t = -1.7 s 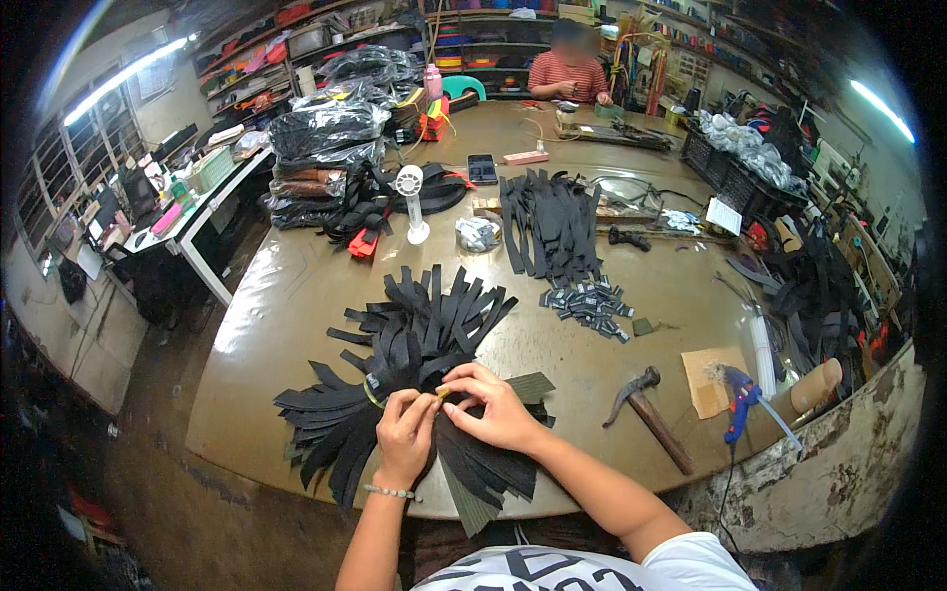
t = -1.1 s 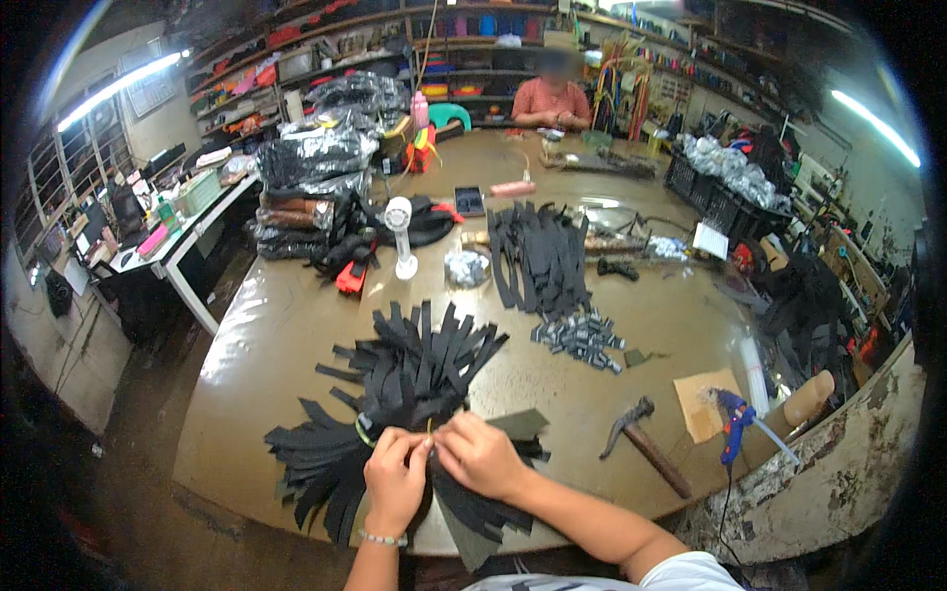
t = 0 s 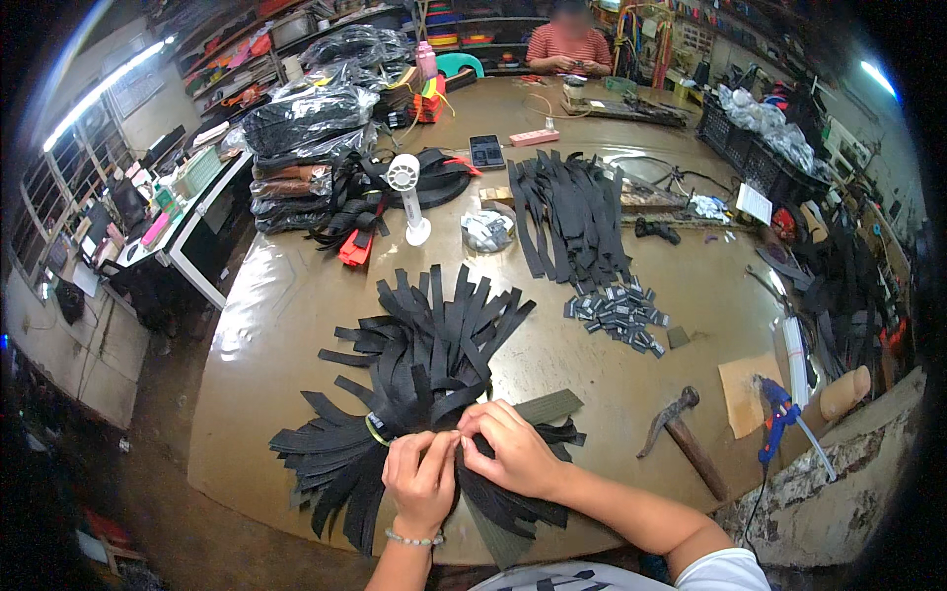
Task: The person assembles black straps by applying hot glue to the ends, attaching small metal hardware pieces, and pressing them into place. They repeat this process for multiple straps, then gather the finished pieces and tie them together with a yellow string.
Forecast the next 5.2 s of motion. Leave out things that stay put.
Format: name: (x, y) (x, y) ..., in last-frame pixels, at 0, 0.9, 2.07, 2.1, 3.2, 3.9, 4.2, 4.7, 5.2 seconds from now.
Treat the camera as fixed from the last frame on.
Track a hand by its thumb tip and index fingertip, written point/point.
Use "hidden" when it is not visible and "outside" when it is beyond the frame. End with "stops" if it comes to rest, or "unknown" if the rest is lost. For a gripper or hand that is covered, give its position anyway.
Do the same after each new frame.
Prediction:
bundle of black straps tied with yellow string: (419, 414) (425, 438) (418, 434) (418, 434) (423, 391) (330, 167) (339, 179) stops
white handheld fan: (410, 194) (410, 194) (410, 194) (410, 194) (410, 194) (410, 194) (410, 194) (409, 198) (415, 257)
left hand: (452, 444)/(450, 436) (450, 438)/(448, 433) (445, 444)/(439, 445) (445, 444)/(438, 445) (392, 447)/(360, 390) (350, 193)/(305, 182) (354, 217)/(303, 193) (417, 208)/(408, 207) (420, 275)/(419, 261)
right hand: (466, 447)/(471, 433) (468, 446)/(462, 431) (469, 436)/(477, 427) (470, 435)/(476, 427) (603, 507)/(614, 481) stops

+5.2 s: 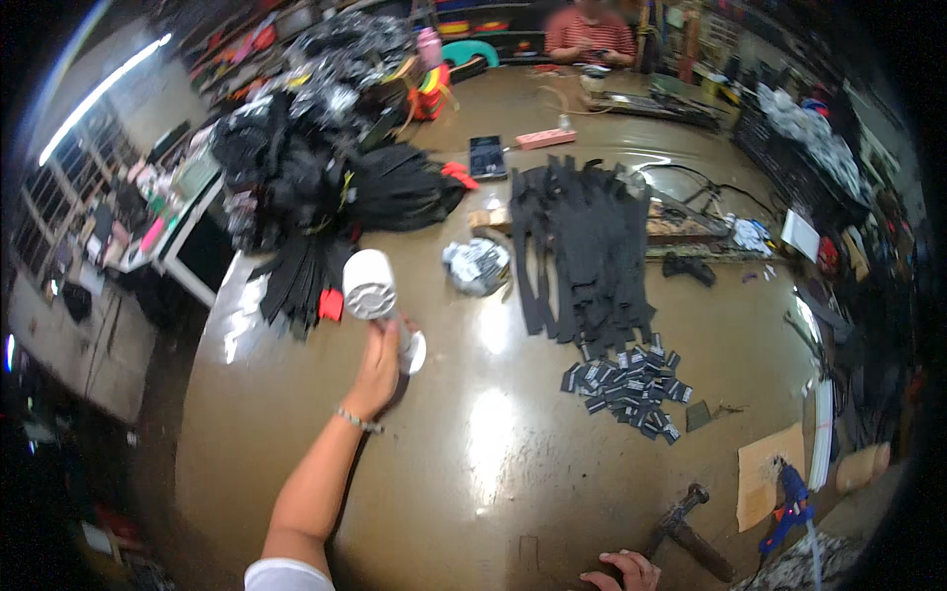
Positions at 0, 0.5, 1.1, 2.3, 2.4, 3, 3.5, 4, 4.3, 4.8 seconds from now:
white handheld fan: (382, 307) (391, 308) (413, 382) (861, 453) (857, 451) (842, 469) (836, 476) stops
left hand: (393, 322)/(396, 300) (400, 316)/(404, 296) (422, 386)/(436, 360) unknown
right hand: outside/(590, 573) (583, 587)/(598, 568) (575, 582)/(598, 565) (850, 450)/(859, 444) (850, 448)/(862, 442) (838, 462)/(843, 467) (834, 476)/(827, 471) (834, 486)/(827, 476) stops

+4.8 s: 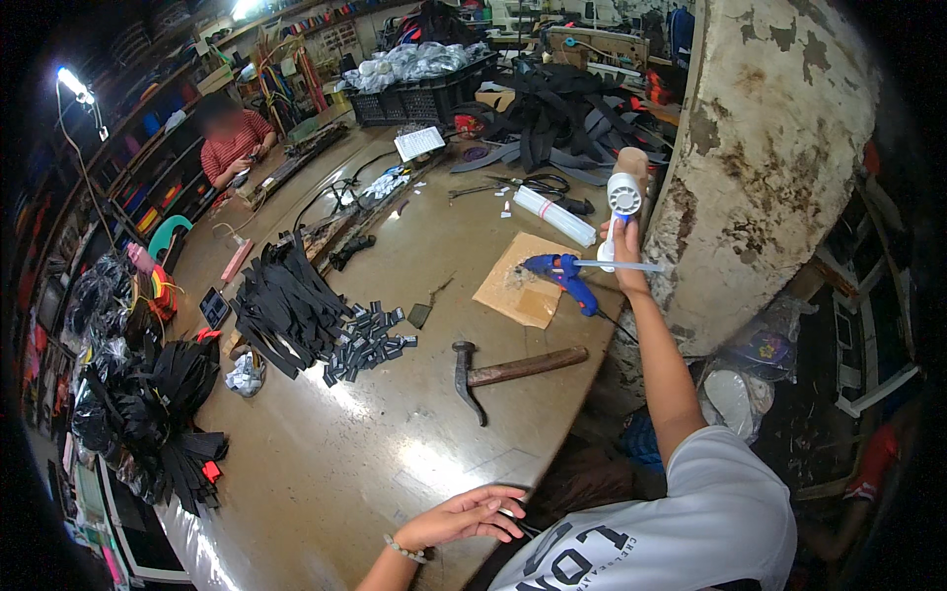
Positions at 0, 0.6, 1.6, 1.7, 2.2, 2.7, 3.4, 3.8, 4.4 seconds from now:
white handheld fan: (621, 217) (622, 218) (615, 156) (610, 143) (464, 264) (367, 374) (621, 105) (615, 189) (623, 231)
right hand: (619, 220)/(609, 220) (618, 219)/(610, 221) (609, 162)/(602, 164) (605, 156)/(595, 153) (457, 289)/(437, 240) (366, 417)/(343, 353) (615, 126)/(604, 100) (605, 191)/(608, 179) (619, 237)/(612, 238)

